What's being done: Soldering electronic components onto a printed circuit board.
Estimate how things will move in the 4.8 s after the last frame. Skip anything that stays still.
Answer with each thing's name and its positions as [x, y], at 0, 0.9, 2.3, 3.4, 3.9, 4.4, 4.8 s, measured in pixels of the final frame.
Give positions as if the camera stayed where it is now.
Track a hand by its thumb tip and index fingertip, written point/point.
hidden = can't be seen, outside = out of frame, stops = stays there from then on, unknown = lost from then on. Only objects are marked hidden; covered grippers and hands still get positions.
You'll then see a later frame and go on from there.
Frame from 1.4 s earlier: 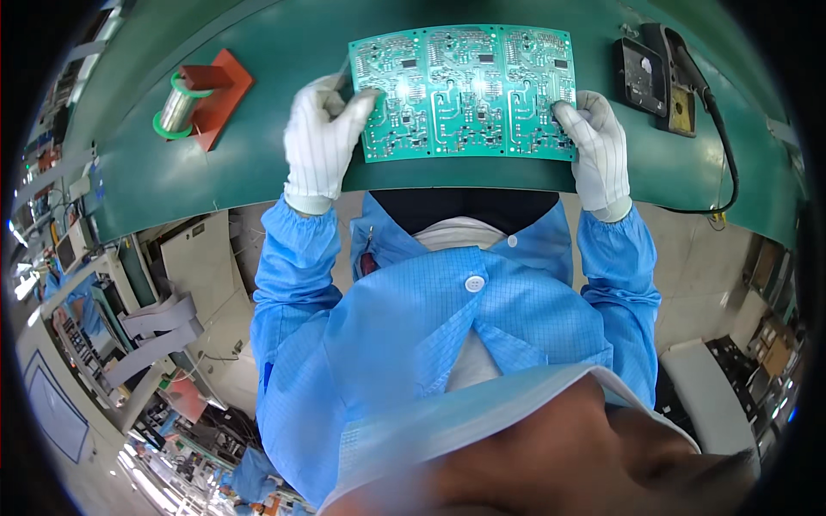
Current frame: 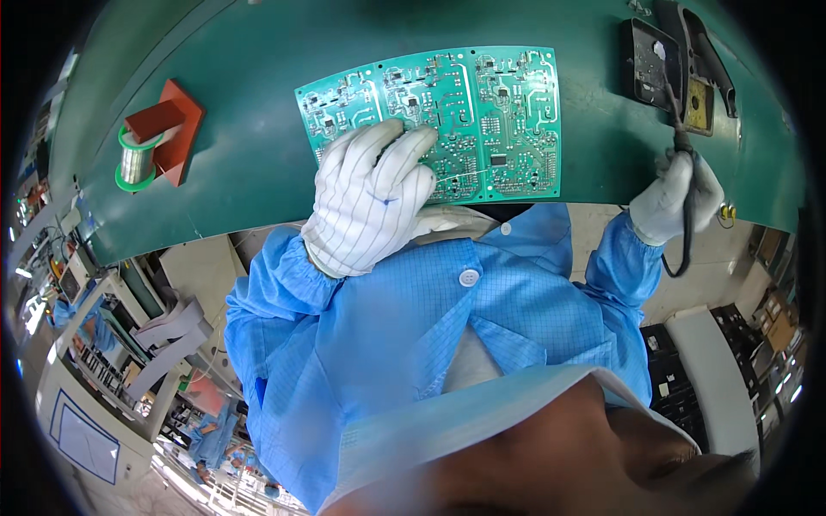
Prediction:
green circuit board panel: [434, 126] [429, 128] [430, 127] [430, 129] [426, 126] [430, 118] [424, 102]
soldering iron with black handle: [683, 144] [652, 110] stops
thin silver solder wire: [454, 177] [451, 185] [451, 186] [455, 184] [450, 181] [447, 174] [436, 145]
left hand: [443, 212]/[413, 181] [439, 203]/[418, 184] [442, 207]/[420, 184] [446, 208]/[419, 184] [448, 207]/[416, 186] [447, 204]/[409, 182] [450, 185]/[406, 154]
right hand: [685, 160]/[695, 157] [653, 121]/[666, 115] [654, 121]/[661, 109] stops

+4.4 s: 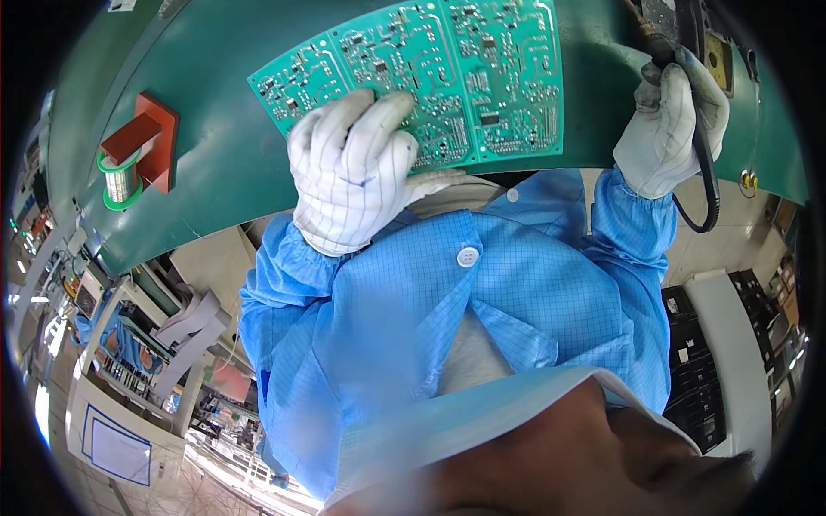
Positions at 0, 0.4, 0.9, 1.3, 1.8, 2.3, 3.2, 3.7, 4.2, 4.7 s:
green circuit board panel: [413, 85] [404, 68] [403, 67] [403, 67] [405, 69] [409, 72] [436, 66] stops
thin silver solder wire: [436, 144] [419, 114] [421, 114] [419, 113] [424, 114] [427, 114] [339, 167] [299, 196] [298, 195] [295, 189]
left hand: [441, 177]/[394, 158] [441, 157]/[386, 129] [442, 157]/[384, 130] [440, 156]/[382, 131] [444, 155]/[388, 132] [439, 161]/[388, 129] [291, 87]/[293, 69] [240, 41]/[243, 52] [242, 40]/[234, 44] [263, 43]/[255, 40]

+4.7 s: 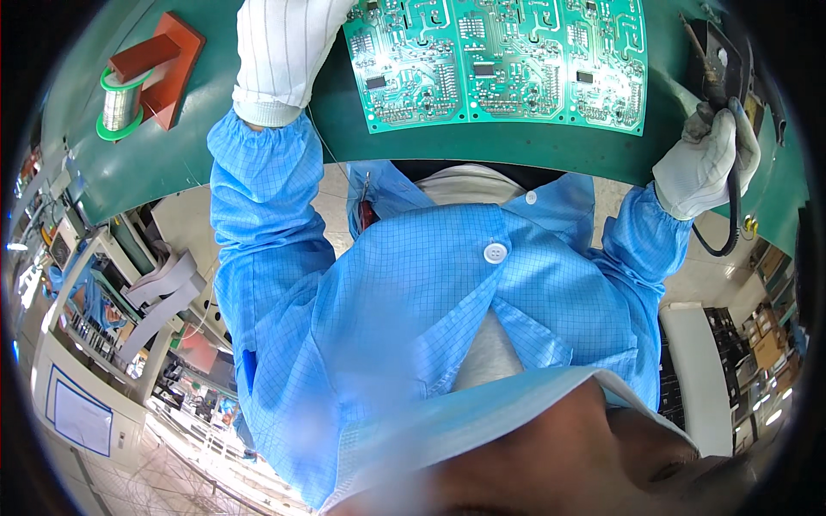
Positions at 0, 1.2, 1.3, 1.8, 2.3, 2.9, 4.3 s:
green circuit board panel: [511, 52] [509, 51] [519, 53] [531, 59] [534, 58] [535, 57] [564, 57]
thin silver solder wire: [324, 144] [315, 108] [318, 108] [320, 106] [324, 101] [320, 100] [330, 96]
right hand: [725, 114]/[729, 105] [727, 113]/[735, 107] [721, 111]/[731, 106] [717, 109]/[729, 103] [717, 108]/[727, 109] [703, 93]/[705, 78] [681, 89]/[700, 86]

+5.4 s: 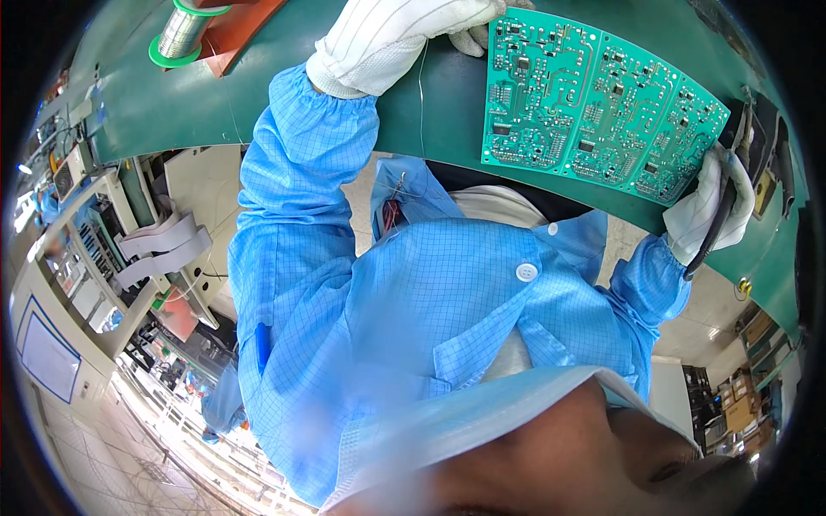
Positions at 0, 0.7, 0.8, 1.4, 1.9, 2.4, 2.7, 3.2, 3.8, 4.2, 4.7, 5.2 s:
green circuit board panel: [617, 108] [612, 108] [612, 109] [611, 112] [604, 111] stops
soldering iron with black handle: [732, 165] [730, 158] [729, 158] [729, 158] [728, 161] [728, 159] [728, 159] [726, 157] [736, 165] [692, 148] [640, 163] [597, 141]
thin silver solder wire: [421, 97] [421, 101] [421, 101] [420, 99] [418, 98] [414, 99] [414, 100] [412, 103] [390, 122] [474, 142] stops
left hand: [496, 4]/outside outside outside outside outside outside outside outside outside [463, 148]/[438, 150] [464, 152]/[444, 170] [464, 149]/[440, 168]
right hand: [709, 156]/[726, 155] [705, 148]/[720, 146] [706, 146]/[716, 142] [706, 148]/[719, 142] [702, 149]/[714, 144] [696, 152]/[699, 137] [695, 151]/[699, 135] [697, 147]/[705, 137] [718, 162]/[730, 154] [699, 169]/[705, 146] [667, 185]/[655, 155] [628, 159]/[607, 132]

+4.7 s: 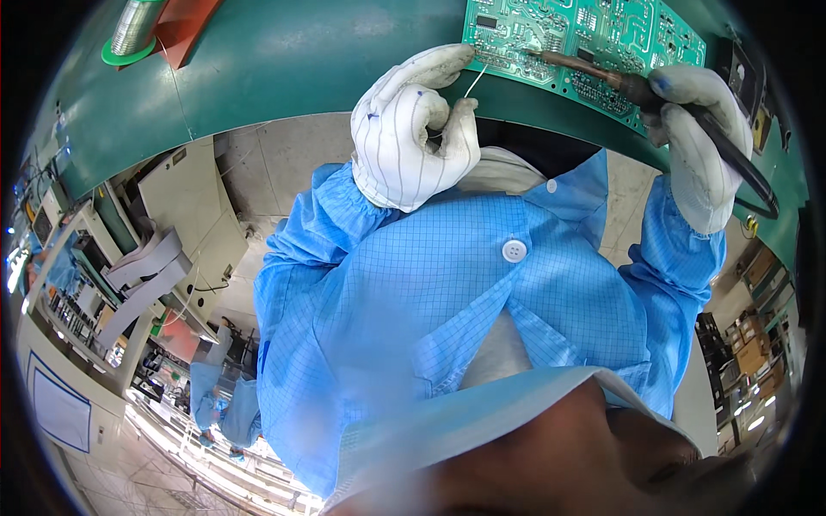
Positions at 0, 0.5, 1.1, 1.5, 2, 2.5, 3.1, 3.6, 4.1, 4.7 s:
soldering iron with black handle: [648, 93] [592, 60] [590, 61] [586, 58] [757, 152] [728, 160] [578, 121] [578, 122] [763, 172] hidden
thin silver solder wire: [475, 83] [469, 79] [471, 77] [470, 80] [417, 85] [464, 66] [472, 80] [463, 84] [420, 68] outside
left hand: [458, 97]/[440, 116] [457, 95]/[435, 115] [462, 93]/[440, 112] [461, 103]/[437, 117] [414, 94]/[392, 101] [446, 84]/[424, 97] [456, 92]/[433, 110] [448, 98]/[425, 114] [407, 82]/[394, 92] [434, 18]/[418, 20]
right hand: [679, 113]/[662, 84] [639, 86]/[612, 60] [641, 81]/[618, 63] [641, 89]/[618, 71] [758, 171]/[758, 149] [729, 177]/[732, 148] [593, 171]/[597, 129] [597, 176]/[597, 137] [749, 173]/[754, 160] unknown

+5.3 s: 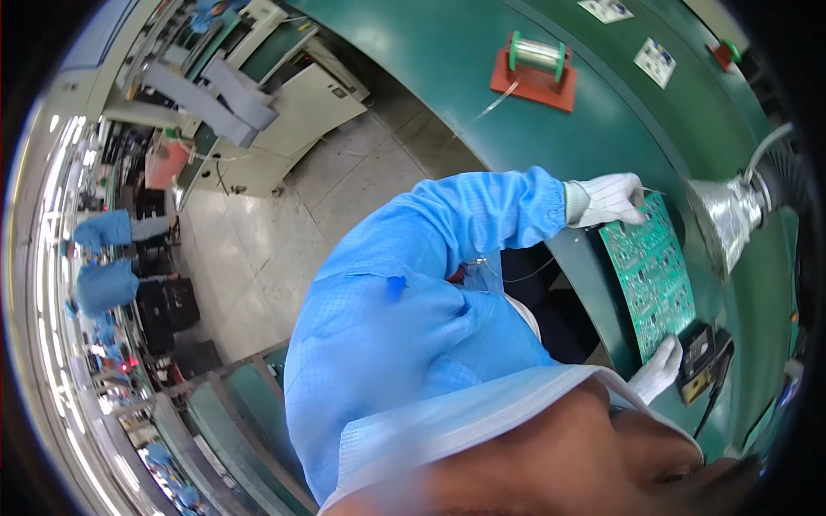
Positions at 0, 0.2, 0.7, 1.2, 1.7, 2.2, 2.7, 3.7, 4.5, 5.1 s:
green circuit board panel: [652, 277] [659, 269] [655, 266] [664, 263] [663, 276] [666, 277] [667, 281] [661, 279] [673, 282] [675, 280]
thin silver solder wire: [649, 190] [655, 181] [651, 182] [621, 205] [583, 232] [591, 235] [584, 233] [586, 234] [658, 169] [660, 171]
left hand: [644, 221]/[630, 202] [648, 215]/[633, 204] [642, 205]/[639, 203] [636, 188]/[639, 186] [632, 171]/[642, 177] [636, 169]/[644, 175] [645, 192]/[644, 186] [635, 185]/[632, 175] [646, 192]/[637, 180] [646, 194]/[638, 178]
right hand: [673, 338]/[671, 334] [674, 340]/[676, 333] [684, 334]/[685, 319] [683, 333]/[694, 318] [692, 340]/[693, 318] [692, 341]/[693, 321] [695, 361]/[706, 329] [689, 348]/[692, 328] [685, 355]/[695, 344] [682, 355]/[694, 341]

